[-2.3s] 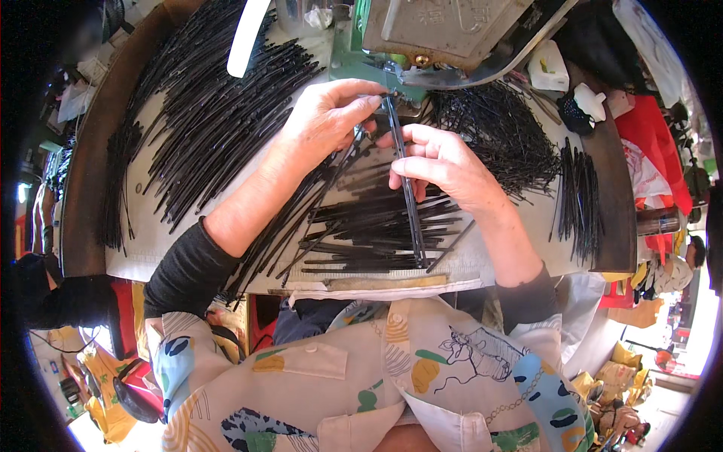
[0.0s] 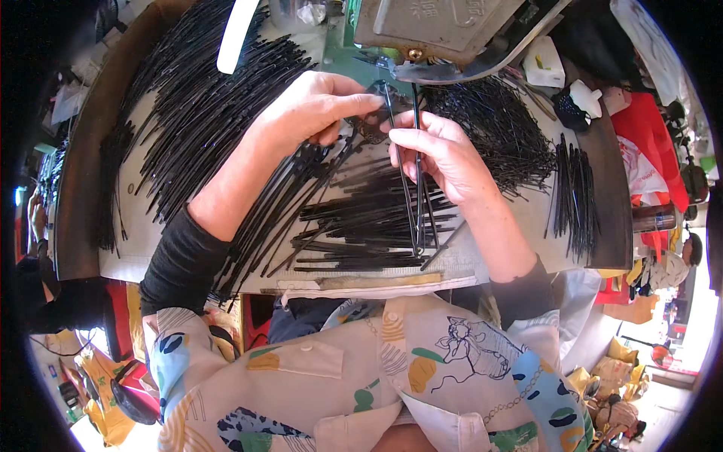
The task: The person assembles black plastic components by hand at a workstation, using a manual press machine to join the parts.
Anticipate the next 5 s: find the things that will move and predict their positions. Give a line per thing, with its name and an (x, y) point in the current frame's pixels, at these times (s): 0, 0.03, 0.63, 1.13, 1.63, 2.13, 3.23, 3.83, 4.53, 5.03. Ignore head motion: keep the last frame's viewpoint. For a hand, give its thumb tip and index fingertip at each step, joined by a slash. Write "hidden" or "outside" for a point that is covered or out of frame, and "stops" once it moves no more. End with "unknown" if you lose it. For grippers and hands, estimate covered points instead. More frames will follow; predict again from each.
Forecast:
folded black umbrella rib assembly: (416, 181) (416, 181) (406, 183) (405, 181) (402, 175) (416, 181) hidden hidden hidden hidden
left hand: (377, 104)/(369, 113) (376, 106)/(367, 114) (379, 98)/(377, 112) (382, 94)/(374, 118) (389, 85)/(375, 114) (390, 86)/(377, 111) (369, 145)/(357, 138) (353, 141)/(348, 136) (372, 156)/(368, 147) (368, 151)/(368, 136)
right hand: (397, 129)/(387, 132) (398, 128)/(388, 131) (391, 127)/(384, 131) (392, 127)/(386, 130) (390, 115)/(385, 118) (400, 114)/(391, 119) (472, 155)/(472, 133) (450, 154)/(455, 151) (467, 158)/(467, 149) (483, 124)/(482, 115)

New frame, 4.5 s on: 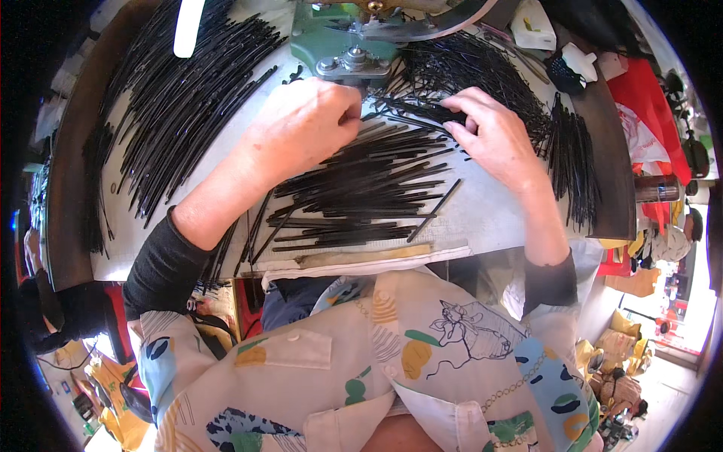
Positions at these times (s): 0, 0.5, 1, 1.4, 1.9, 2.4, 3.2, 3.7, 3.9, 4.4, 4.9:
short black channel strut: hidden (352, 109) (334, 107) (321, 102) (326, 93) (320, 90) (324, 74) (344, 70) (412, 64) (438, 106) (410, 149)
thin black wire link: hidden hidden hidden (486, 139) (388, 89) (380, 77) (376, 64) (386, 62) (427, 52) (409, 64) (362, 80)
long black umbrella rib: hidden hidden hidden hidden hidden hidden hidden hidden hidden (219, 122) (271, 143)
left hand: (349, 124)/(345, 115) (345, 119)/(344, 103) (349, 98)/(347, 99) (349, 89)/(345, 94) (348, 81)/(341, 98) (344, 73)/(334, 95) (340, 62)/(341, 69) (341, 61)/(345, 71) (380, 92)/(383, 107) (269, 78)/(261, 73) (325, 75)/(324, 56)
right hand: (455, 120)/(454, 111) (469, 82)/(467, 72) (491, 116)/(490, 106) (496, 143)/(495, 138) (394, 99)/(385, 93) (388, 89)/(378, 83) (385, 78)/(374, 72) (401, 64)/(389, 58) (447, 51)/(431, 46) (433, 51)/(412, 52) (360, 93)/(348, 104)

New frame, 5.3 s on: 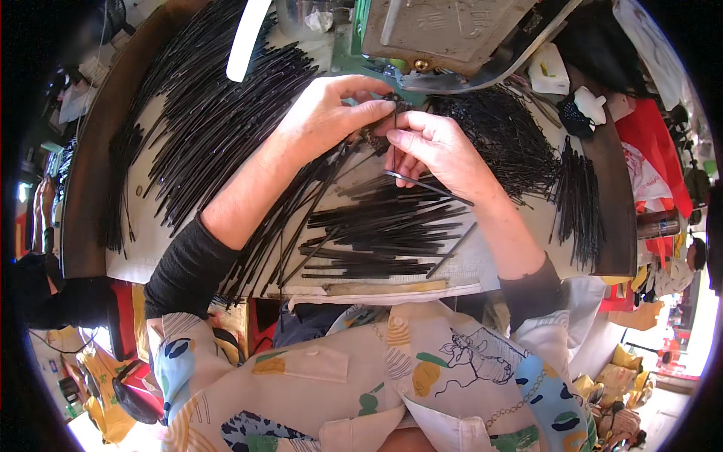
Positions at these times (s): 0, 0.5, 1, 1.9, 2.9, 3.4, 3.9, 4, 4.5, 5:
short black channel strut: (430, 188) (433, 180) (432, 182) (406, 177) (411, 117) (405, 106) (397, 93) stops
thin black wire link: (395, 124) (401, 115) (401, 116) (381, 133) hidden hidden hidden hidden hidden hidden
long black umbrella rib: (328, 175) (330, 174) (329, 177) (325, 178) (327, 147) (350, 111) (361, 95) (364, 94) (368, 93) (370, 96)
left hand: (388, 110)/(388, 93) (388, 101)/(391, 89) (388, 101)/(390, 90) (390, 101)/(380, 119) (391, 127)/(379, 147) (375, 101)/(365, 117) (369, 90)/(367, 109) (371, 89)/(369, 106) stops
right hand: (391, 132)/(380, 140) (399, 123)/(385, 130) (399, 125)/(385, 130) (386, 142)/(372, 148) (429, 116)/(412, 118) (443, 102)/(425, 103) (443, 98)/(431, 95) stops

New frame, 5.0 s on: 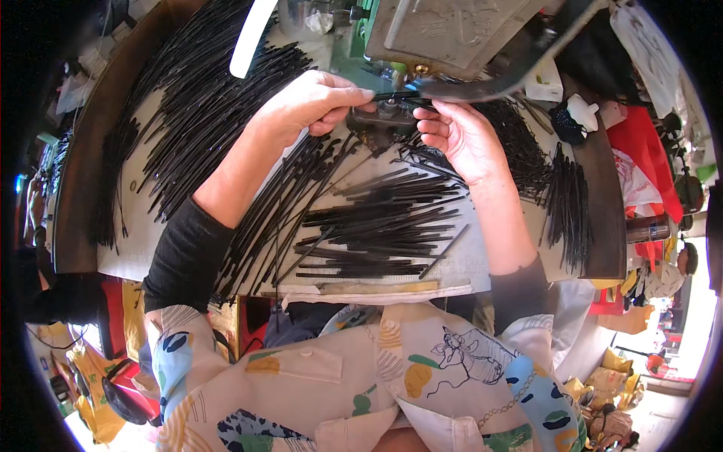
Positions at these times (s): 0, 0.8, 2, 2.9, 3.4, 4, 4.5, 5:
short black channel strut: (398, 96) (421, 150) (401, 174) (396, 193) (397, 187) stops
long black umbrella rib: (367, 97) (411, 142) (395, 164) (392, 179) (395, 172) stops
thin black umbrella rib rod: hidden hidden (267, 209) (319, 193) (328, 187) stops
left hand: (372, 94)/(367, 110) (329, 135)/(298, 148) (284, 160)/(278, 150) (362, 111)/(372, 103) (378, 104)/(385, 96) (386, 97)/(389, 89) (385, 98)/(389, 92) (387, 96)/(377, 116)
right hand: (444, 102)/(432, 101) (414, 150)/(415, 139) (398, 162)/(384, 156) (392, 170)/(382, 155) (394, 158)/(387, 148) (397, 150)/(390, 139) unknown

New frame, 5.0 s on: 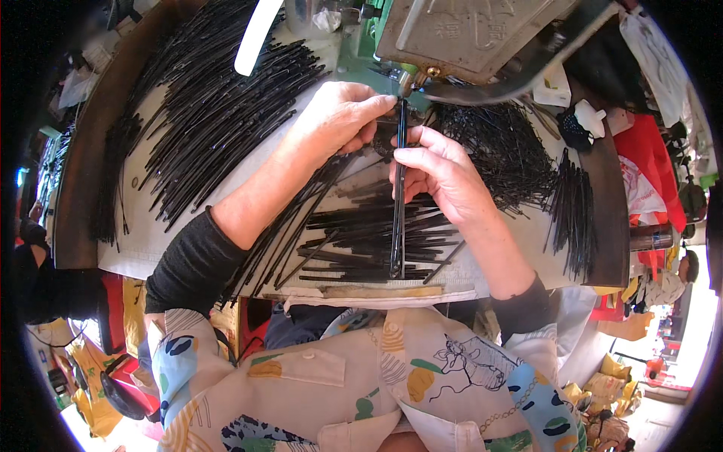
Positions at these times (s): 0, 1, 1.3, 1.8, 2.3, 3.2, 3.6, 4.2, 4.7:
short black channel strut: (400, 190) (411, 189) (418, 190) (424, 187) (417, 189) hidden hidden hidden hidden
long black umbrella rib: (401, 175) (420, 181) (426, 182) (433, 181) (424, 180) hidden hidden hidden hidden
thin black wire link: hidden hidden hidden hidden hidden hidden hidden (429, 147) (430, 131)
left hand: (395, 99)/(384, 118) (399, 103)/(393, 129) (401, 105)/(388, 133) (400, 102)/(383, 130) (401, 101)/(389, 128) (382, 179)/(376, 168) (382, 183)/(375, 172) (379, 170)/(381, 151) (384, 150)/(377, 143)
right hand: (404, 150)/(396, 147) (404, 130)/(398, 132) (404, 132)/(400, 131) (405, 131)/(400, 130) (405, 126)/(396, 128) (567, 166)/(575, 152) (462, 158)/(461, 141) (442, 149)/(443, 145) (440, 141)/(437, 130)

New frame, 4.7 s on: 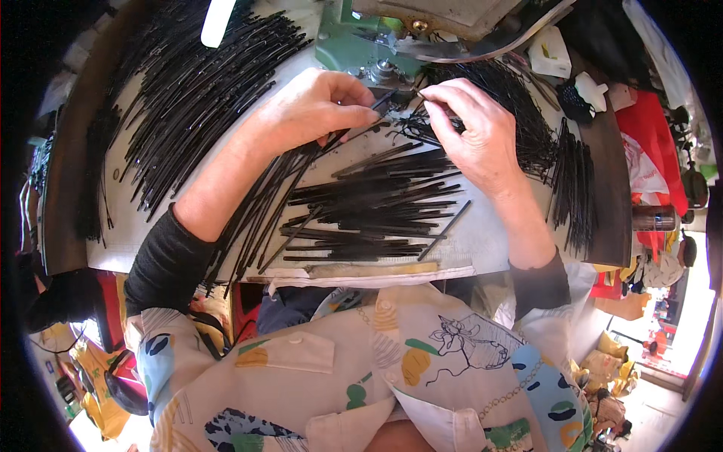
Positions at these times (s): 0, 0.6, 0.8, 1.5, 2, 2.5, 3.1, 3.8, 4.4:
short black channel strut: (359, 118) (349, 102) (349, 102) (353, 86) (342, 85) (348, 76) (363, 79) (401, 91) (439, 86)
thin black wire link: (421, 96) (392, 97) (391, 94) (395, 77) (388, 77) (384, 73) (409, 63) (438, 67) (457, 70)
left hand: (371, 118)/(363, 111) (373, 97)/(364, 101) (374, 95)/(365, 99) (373, 79)/(366, 84) (366, 74)/(352, 92) (333, 67)/(332, 77) (332, 73)/(334, 79) (390, 98)/(374, 119) (386, 101)/(380, 116)
right hand: (432, 106)/(429, 94) (403, 111)/(394, 106) (403, 106)/(391, 104) (404, 87)/(391, 87) (397, 87)/(386, 84) (389, 84)/(382, 87) (419, 62)/(409, 65) (448, 70)/(427, 65) (478, 66)/(464, 64)

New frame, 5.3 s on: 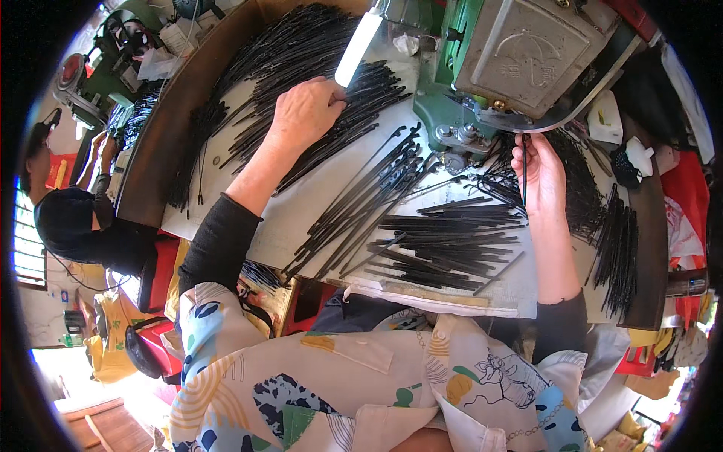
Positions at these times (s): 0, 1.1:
short black channel strut: (524, 175) (492, 224)
thin black wire link: (524, 138) (469, 158)
long black umbrella rib: (291, 133) (395, 186)
left hand: (341, 104)/(337, 94) (454, 134)/(456, 128)
right hand: (537, 132)/(526, 133) (469, 174)/(456, 177)

